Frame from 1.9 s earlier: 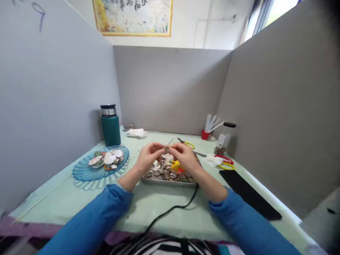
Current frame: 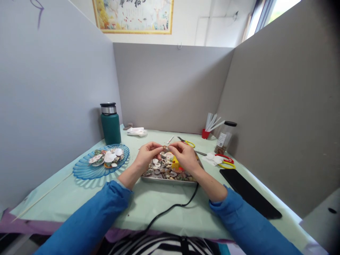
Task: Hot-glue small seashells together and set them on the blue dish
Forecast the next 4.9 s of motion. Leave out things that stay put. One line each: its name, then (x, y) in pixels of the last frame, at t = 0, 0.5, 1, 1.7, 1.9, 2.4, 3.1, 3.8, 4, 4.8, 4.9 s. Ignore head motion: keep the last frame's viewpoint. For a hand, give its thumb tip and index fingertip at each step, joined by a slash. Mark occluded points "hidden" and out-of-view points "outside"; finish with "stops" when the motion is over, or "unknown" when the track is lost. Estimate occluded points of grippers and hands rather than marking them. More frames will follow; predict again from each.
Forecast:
yellow hot glue gun: (177, 164) (177, 164) (179, 162) (178, 145) (179, 147) (174, 152) stops
small seashell cluster: (164, 147) (161, 145) (159, 143) stops
left hand: (164, 148)/(162, 148) (161, 146)/(159, 146) (159, 145)/(157, 145) stops
right hand: (171, 147)/(169, 148) (170, 150)/(169, 152) (184, 168)/(183, 161) (177, 153)/(178, 153) (178, 154)/(178, 152) (178, 158)/(175, 152) stops

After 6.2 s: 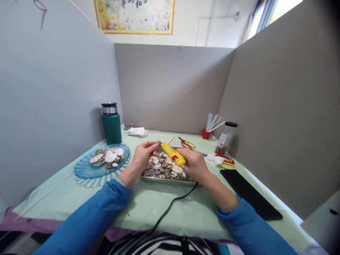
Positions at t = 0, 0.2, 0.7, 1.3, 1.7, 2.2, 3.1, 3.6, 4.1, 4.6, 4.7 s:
yellow hot glue gun: (173, 154) (173, 155) (173, 156) (173, 154) (175, 154) (177, 152) (176, 164) stops
small brown speckled seashell: hidden hidden hidden hidden hidden hidden hidden (161, 156) (168, 143) stops
right hand: (182, 161)/(174, 152) (182, 162)/(174, 153) (181, 161)/(174, 153) (182, 161)/(174, 152) (184, 160)/(176, 152) (181, 157)/(176, 152) (168, 167)/(167, 167) (165, 158)/(162, 159) (171, 144)/(170, 143) stops

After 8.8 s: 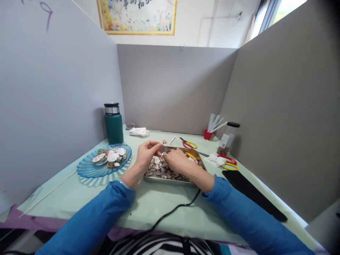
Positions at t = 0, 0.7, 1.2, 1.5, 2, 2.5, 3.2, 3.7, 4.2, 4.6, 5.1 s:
left hand: (163, 144)/(160, 144) (166, 148)/(164, 148) (168, 149)/(165, 149) (167, 149)/(165, 149) (167, 149)/(165, 149) (167, 149)/(166, 149) (166, 148)/(165, 148) (164, 147)/(163, 146) (167, 148)/(165, 142) (165, 147)/(165, 144) (165, 147)/(165, 145)

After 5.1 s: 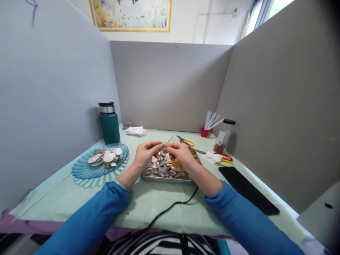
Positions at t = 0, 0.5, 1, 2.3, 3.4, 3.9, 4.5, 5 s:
right hand: (165, 148)/(164, 150) (165, 147)/(165, 150) (167, 146)/(167, 143) (167, 146)/(165, 142) (168, 146)/(165, 142) (167, 146)/(165, 143) (168, 147)/(165, 143) (170, 145)/(167, 141)

